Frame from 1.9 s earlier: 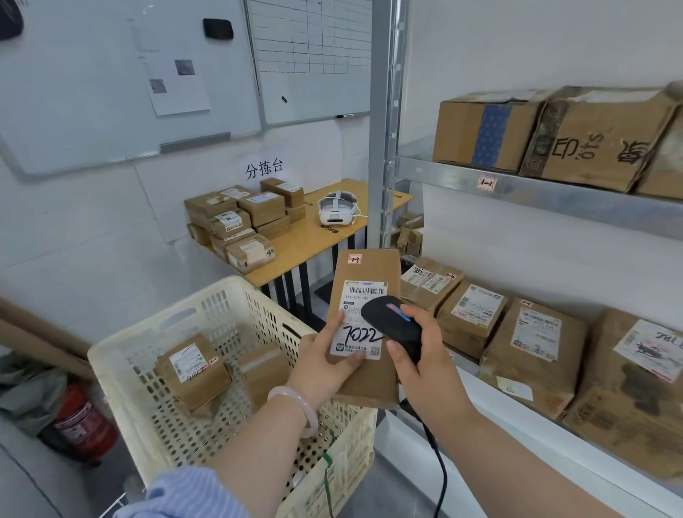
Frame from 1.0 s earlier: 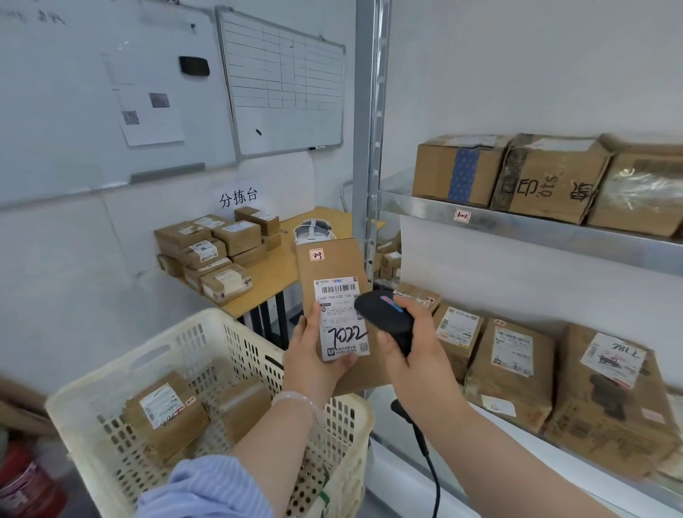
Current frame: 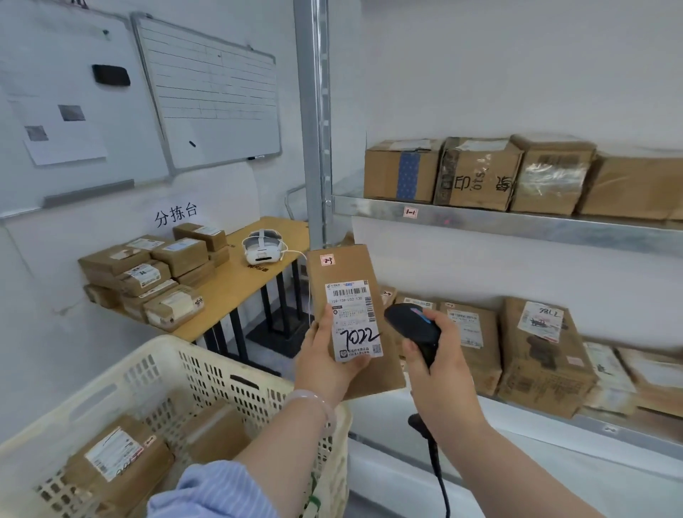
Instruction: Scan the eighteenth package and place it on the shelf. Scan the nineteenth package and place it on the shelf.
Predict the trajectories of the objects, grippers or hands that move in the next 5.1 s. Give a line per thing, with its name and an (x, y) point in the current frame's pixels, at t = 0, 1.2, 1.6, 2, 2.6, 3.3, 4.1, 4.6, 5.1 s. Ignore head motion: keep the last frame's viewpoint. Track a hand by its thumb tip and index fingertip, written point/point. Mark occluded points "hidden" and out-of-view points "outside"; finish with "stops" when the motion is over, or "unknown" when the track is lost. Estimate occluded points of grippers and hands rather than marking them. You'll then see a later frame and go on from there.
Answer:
black handheld barcode scanner: (416, 329) hidden hidden outside outside outside outside outside outside
long cardboard box marked 7022: (353, 319) hidden outside outside outside outside outside outside hidden
left hand: (367, 352)/(327, 301) outside outside outside outside outside outside outside outside

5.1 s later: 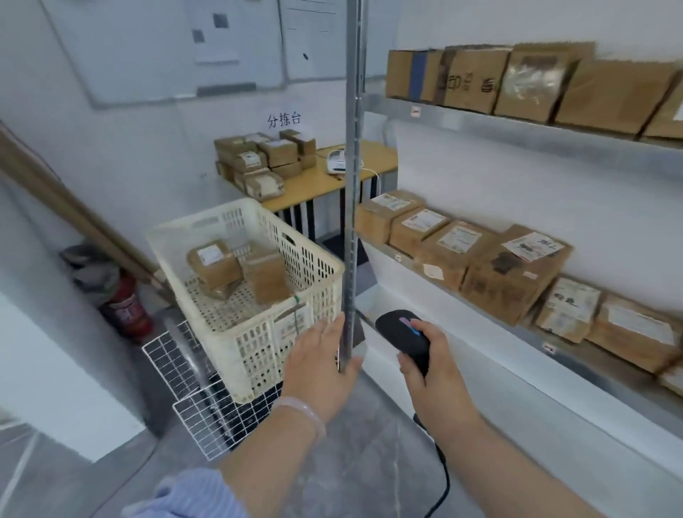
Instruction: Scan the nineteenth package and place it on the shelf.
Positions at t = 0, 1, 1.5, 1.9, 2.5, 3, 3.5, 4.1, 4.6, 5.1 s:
black handheld barcode scanner: (407, 336) (278, 226) (266, 222) (273, 237) (275, 239) (267, 213) (261, 207) (295, 189) (364, 195) (409, 213)
taped cardboard box with blue-and-white label: (265, 274) (265, 274) (265, 274) (267, 270) (269, 278) (251, 246) (246, 233) (278, 201) (346, 200) (386, 213)
left hand: (358, 349)/(338, 307) (255, 254)/(238, 235) (251, 244)/(239, 234) (257, 256)/(243, 249) (259, 259)/(247, 262) (245, 237)/(235, 231) (238, 228)/(224, 212) (270, 207)/(256, 178) (334, 212)/(327, 178) (377, 231)/(370, 192)
right hand: (399, 355)/(406, 325) (276, 235)/(275, 218) (264, 228)/(265, 215) (272, 241)/(274, 231) (273, 244)/(276, 233) (263, 217)/(267, 204) (258, 214)/(262, 197) (292, 198)/(297, 179) (358, 205)/(369, 182) (403, 226)/(411, 192)

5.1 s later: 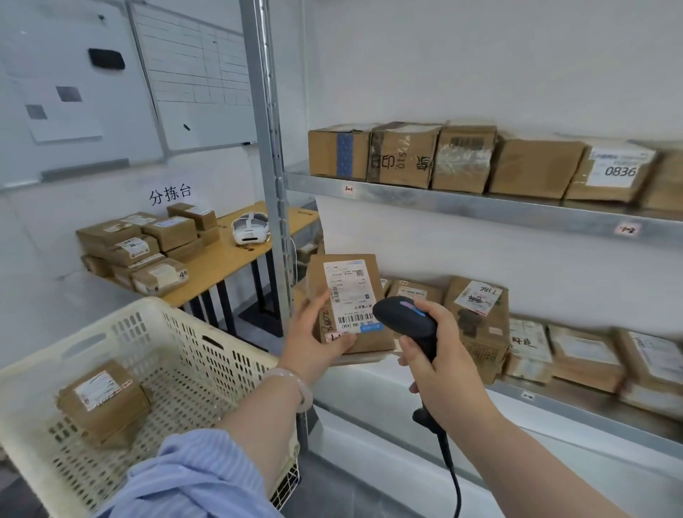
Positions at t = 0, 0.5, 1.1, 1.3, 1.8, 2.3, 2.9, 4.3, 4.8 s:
black handheld barcode scanner: (409, 324) (449, 346) (464, 359) (461, 372) (529, 434) outside hidden hidden hidden
taped cardboard box with blue-and-white label: (350, 305) (382, 306) (397, 315) (394, 322) (437, 356) outside hidden hidden hidden
left hand: (353, 336)/(331, 290) (384, 340)/(363, 290) (394, 351)/(380, 298) (391, 358)/(379, 303) (430, 388)/(420, 324) outside unknown
right hand: (400, 338)/(410, 301) (438, 353)/(451, 323) (449, 364)/(468, 336) (448, 376)/(466, 348) (509, 435)/(540, 412) outside unknown

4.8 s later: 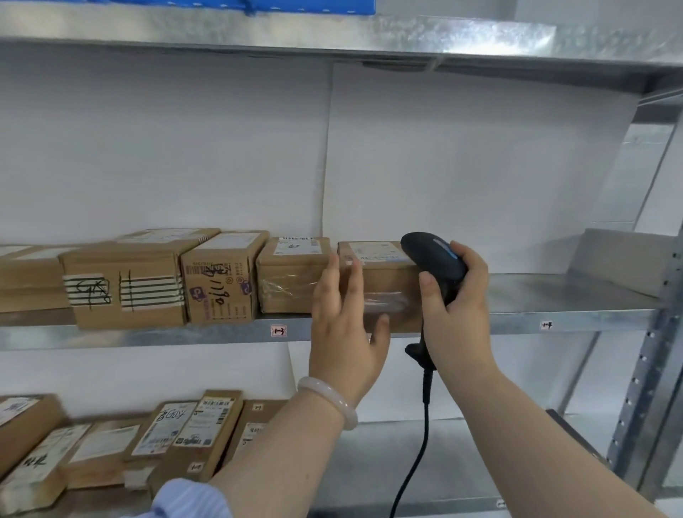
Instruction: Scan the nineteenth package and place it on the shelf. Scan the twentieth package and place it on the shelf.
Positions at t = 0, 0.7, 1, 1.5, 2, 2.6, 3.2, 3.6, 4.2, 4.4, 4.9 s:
black handheld barcode scanner: (437, 262) (430, 269) (293, 372) outside hidden outside hidden outside outside outside outside
left hand: (385, 311)/(356, 255) (378, 307)/(352, 252) (246, 384)/(220, 327) outside unknown
right hand: (427, 273)/(451, 246) (420, 278)/(444, 251) (286, 397)/(296, 358) outside unknown

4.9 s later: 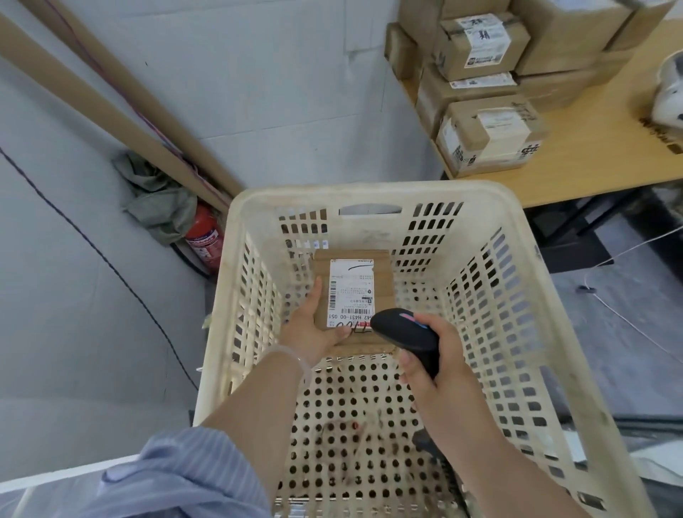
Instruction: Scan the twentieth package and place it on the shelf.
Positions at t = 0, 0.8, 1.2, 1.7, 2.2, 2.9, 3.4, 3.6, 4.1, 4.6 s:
cardboard box with red-and-white label marked 7766: (353, 298) (493, 392) hidden hidden hidden hidden hidden hidden hidden hidden
left hand: (349, 331)/(316, 274) outside/(358, 406) unknown

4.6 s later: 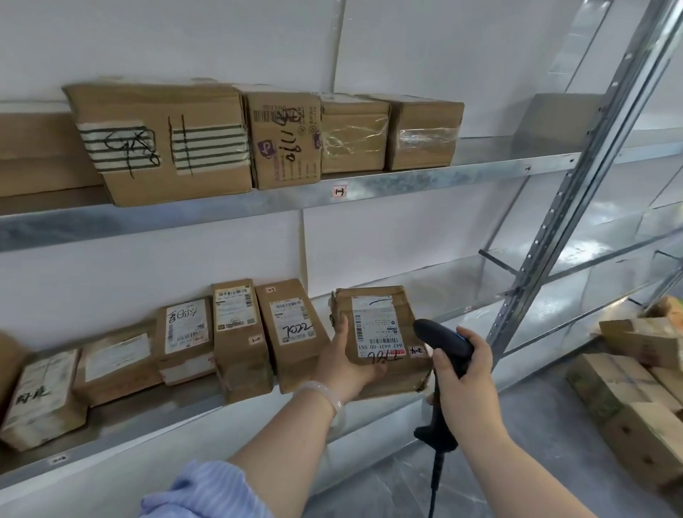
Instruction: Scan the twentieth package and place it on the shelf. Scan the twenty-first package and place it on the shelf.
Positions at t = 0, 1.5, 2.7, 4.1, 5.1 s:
black handheld barcode scanner: (446, 345) (384, 276) hidden hidden hidden
cardboard box with red-and-white label marked 7766: (378, 337) (346, 296) hidden hidden hidden
left hand: (386, 365)/(341, 313) (346, 312)/(320, 284) unknown
right hand: (438, 349)/(455, 331) (380, 284)/(386, 265) unknown

